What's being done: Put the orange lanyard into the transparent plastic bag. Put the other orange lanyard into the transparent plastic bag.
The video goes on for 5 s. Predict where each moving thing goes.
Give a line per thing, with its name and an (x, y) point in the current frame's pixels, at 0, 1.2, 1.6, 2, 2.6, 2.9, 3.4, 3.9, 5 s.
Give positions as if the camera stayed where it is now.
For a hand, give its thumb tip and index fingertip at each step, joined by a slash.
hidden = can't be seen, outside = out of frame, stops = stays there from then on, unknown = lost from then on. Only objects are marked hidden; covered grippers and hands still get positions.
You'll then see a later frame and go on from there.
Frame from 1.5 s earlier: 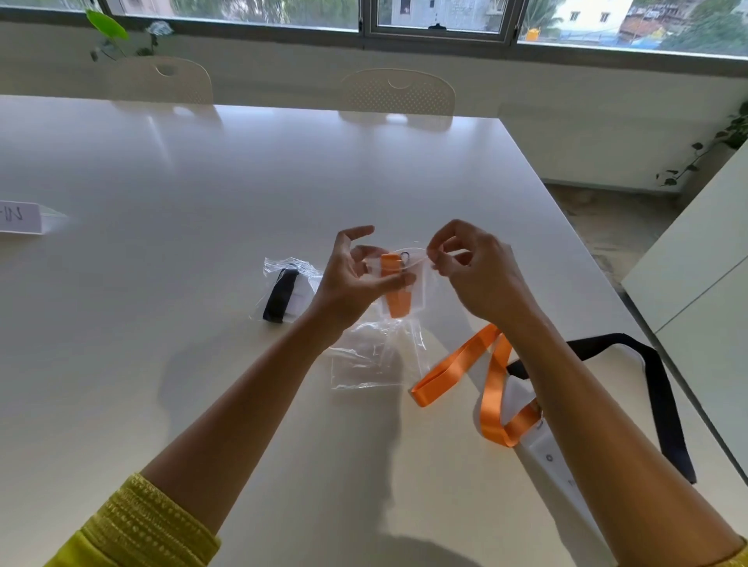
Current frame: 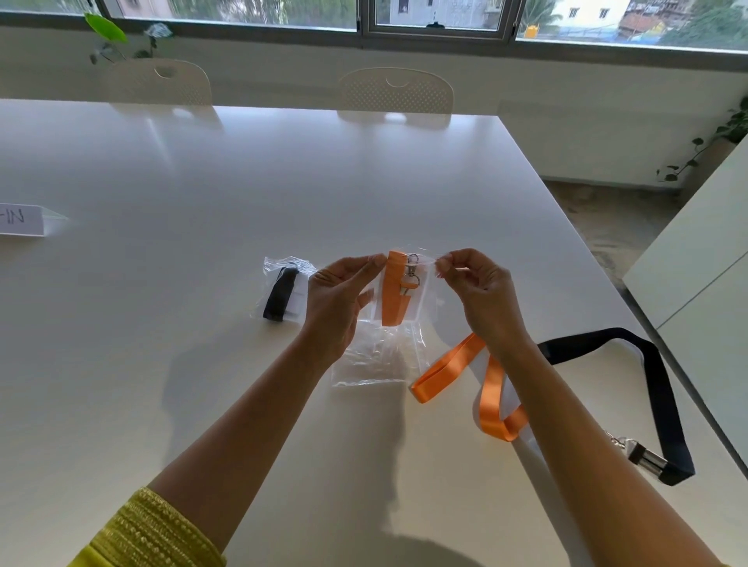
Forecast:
clear bag with orange lanyard badge: (400, 289) (391, 291) (393, 290) (387, 286) (346, 253) (340, 254) (347, 259) stops
orange lanyard with badge holder: (493, 395) (493, 395) (493, 395) (493, 395) (493, 395) (493, 395) (493, 395) (493, 395) (488, 324)
left hand: (378, 262)/(388, 262) (378, 261)/(382, 253) (377, 257)/(379, 256) (366, 248)/(370, 250) (326, 214)/(329, 223) (323, 221)/(323, 230) (423, 258)/(427, 246) (557, 444)/(562, 366) (499, 293)/(480, 305)
right hand: (442, 264)/(437, 263) (435, 278)/(431, 270) (438, 267)/(434, 263) (428, 266)/(425, 262) (447, 268)/(442, 260) (457, 272)/(452, 265) (490, 282)/(485, 274) (580, 315)/(576, 303) (565, 268)/(526, 269)

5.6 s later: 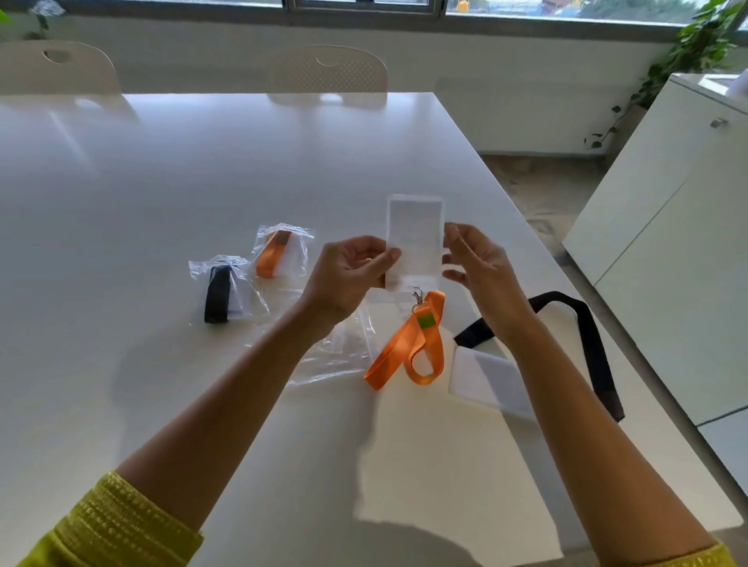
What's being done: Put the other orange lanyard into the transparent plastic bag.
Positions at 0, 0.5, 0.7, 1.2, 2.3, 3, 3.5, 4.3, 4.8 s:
orange lanyard with badge holder: (416, 281) (386, 248) (407, 240) (430, 242) (377, 209) (409, 241) (386, 248) (392, 290) (390, 293)
clear plastic zip bag: (327, 333) (327, 333) (327, 333) (327, 333) (327, 333) (327, 333) (327, 333) (327, 333) (294, 338)
left hand: (391, 251)/(396, 251) (360, 221)/(357, 219) (376, 239)/(374, 227) (390, 253)/(398, 241) (362, 220)/(356, 213) (382, 257)/(386, 244) (369, 255)/(363, 249) (333, 308)/(327, 272) (330, 297)/(321, 288)
right hand: (439, 237)/(427, 239) (421, 268)/(401, 281) (442, 221)/(414, 222) (450, 186)/(432, 164) (413, 227)/(394, 243) (447, 212)/(411, 233) (411, 271)/(399, 266) (407, 293)/(427, 278) (415, 281)/(426, 274)

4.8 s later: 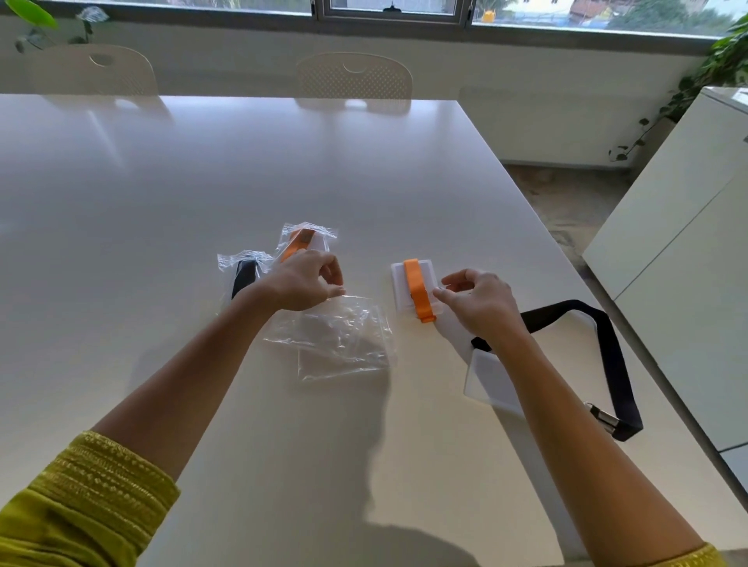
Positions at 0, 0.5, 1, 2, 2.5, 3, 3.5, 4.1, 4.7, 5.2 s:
clear plastic zip bag: (327, 324) (318, 316) (341, 268) (368, 271) (387, 268) (388, 265) (385, 264) (384, 265) (374, 262) (362, 264)
left hand: (351, 295)/(342, 285) (344, 296)/(339, 292) (367, 252)/(359, 235) (382, 252)/(385, 258) (383, 263)/(387, 263) (384, 263)/(389, 268) (379, 268)/(384, 271) (368, 261)/(361, 277) (351, 228)/(340, 231) (326, 229)/(337, 236)
right hand: (434, 283)/(446, 276) (431, 267)/(434, 263) (387, 264)/(377, 266) (389, 264)/(391, 261) (389, 263)/(392, 261) (398, 260)/(395, 260) (395, 264)/(391, 263) (419, 251)/(423, 249) (412, 263)/(402, 254) (391, 289)/(391, 245)

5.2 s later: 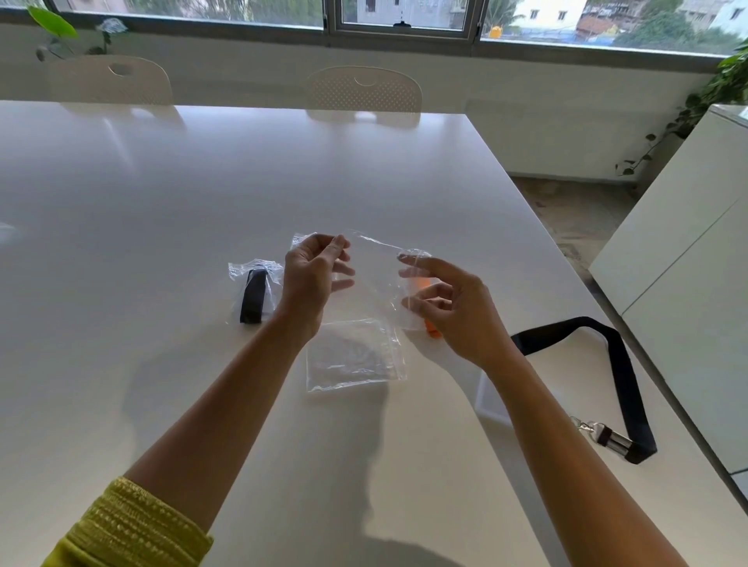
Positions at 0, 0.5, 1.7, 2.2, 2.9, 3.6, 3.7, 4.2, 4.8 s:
orange lanyard with badge holder: (428, 304) (428, 304) (428, 304) (424, 301) (440, 293) (445, 292) (445, 284) (417, 270) (409, 252)
clear plastic zip bag: (376, 278) (391, 293) (379, 287) (368, 281) (366, 282) (364, 281) (363, 278) (357, 259) (392, 249)
left hand: (338, 240)/(349, 248) (414, 336)/(413, 239) (404, 314)/(396, 255) (395, 306)/(379, 246) (395, 312)/(376, 247) (388, 309)/(369, 239) (386, 308)/(367, 234) (391, 289)/(363, 209) (433, 281)/(396, 204)
right hand: (401, 302)/(403, 258) (385, 316)/(396, 264) (427, 264)/(425, 259) (418, 301)/(451, 318) (431, 292)/(455, 281) (450, 292)/(461, 271) (451, 282)/(460, 263) (425, 261)/(430, 239) (395, 247)/(406, 223)

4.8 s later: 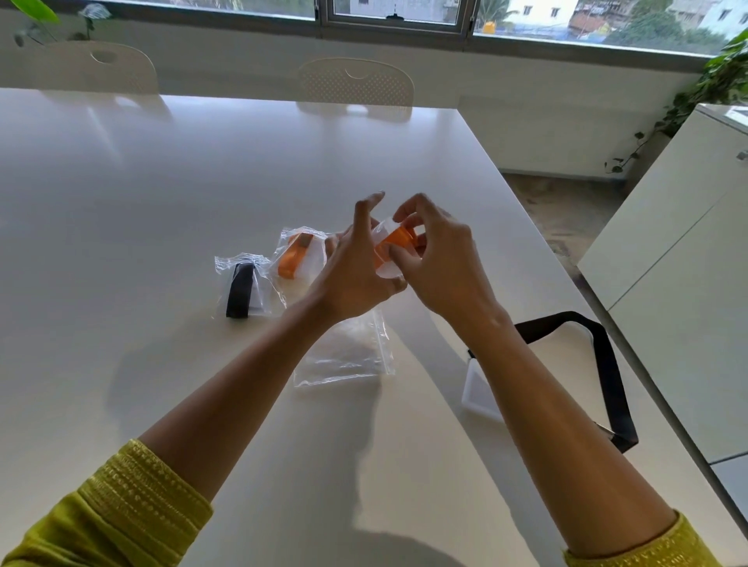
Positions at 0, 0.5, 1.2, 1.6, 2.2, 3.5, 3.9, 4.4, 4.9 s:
orange lanyard with badge holder: (394, 246) (394, 235) (417, 273) (415, 276) (405, 278) (414, 283) (410, 285) (408, 288) (404, 284)
clear plastic zip bag: (380, 243) (388, 236) (415, 273) (413, 276) (404, 278) (413, 283) (409, 284) (405, 287) (401, 284)
left hand: (421, 275)/(384, 197) (428, 245)/(382, 193) (396, 252)/(395, 246) (394, 255)/(394, 246) (383, 244)/(387, 239) (386, 264)/(393, 256) (389, 261)/(392, 255) (386, 260)/(390, 255) (380, 259)/(386, 252)
right hand: (383, 241)/(394, 217) (407, 245)/(409, 233) (446, 262)/(446, 248) (453, 260)/(449, 250) (446, 265)/(443, 253) (450, 263)/(453, 253) (446, 268)/(440, 260) (445, 267)/(441, 263) (441, 264)/(440, 257)

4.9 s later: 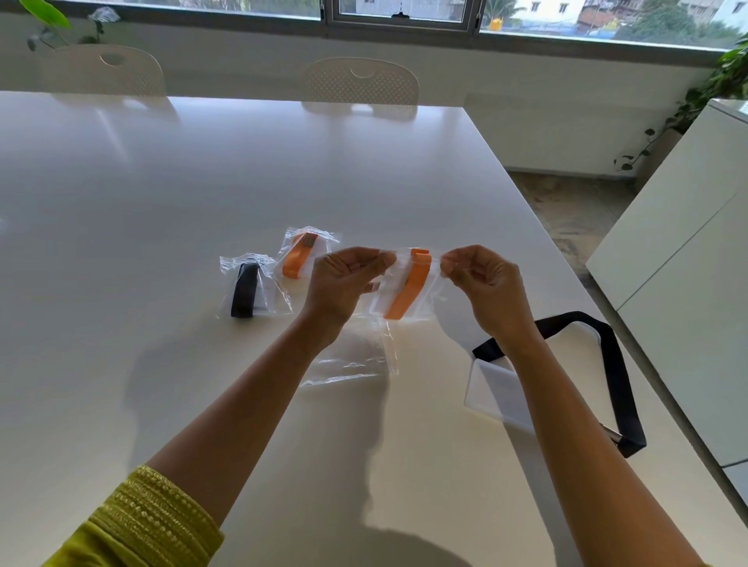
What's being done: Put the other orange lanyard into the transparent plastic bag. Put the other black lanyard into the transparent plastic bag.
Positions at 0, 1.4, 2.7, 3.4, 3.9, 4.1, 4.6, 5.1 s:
orange lanyard with badge holder: (407, 284) (407, 277) (339, 253) (290, 259) stops
clear plastic zip bag: (404, 284) (406, 277) (340, 254) (294, 259) stops
black lanyard with badge holder: (513, 380) (513, 380) (513, 380) (513, 380) (513, 380) (513, 380) (528, 385) (463, 308)
left hand: (384, 259)/(389, 251) (382, 251)/(389, 245) (313, 215)/(312, 215) (294, 257)/(265, 219) (481, 383)/(476, 328) (526, 428)/(523, 358) (496, 381)/(496, 355) (441, 301)/(449, 282)
right hand: (445, 263)/(443, 257) (449, 255)/(449, 247) (436, 259)/(431, 246) (427, 273)/(421, 262) (487, 281)/(481, 270) (519, 289)/(515, 278) (537, 299)/(531, 289) (494, 287)/(470, 286)

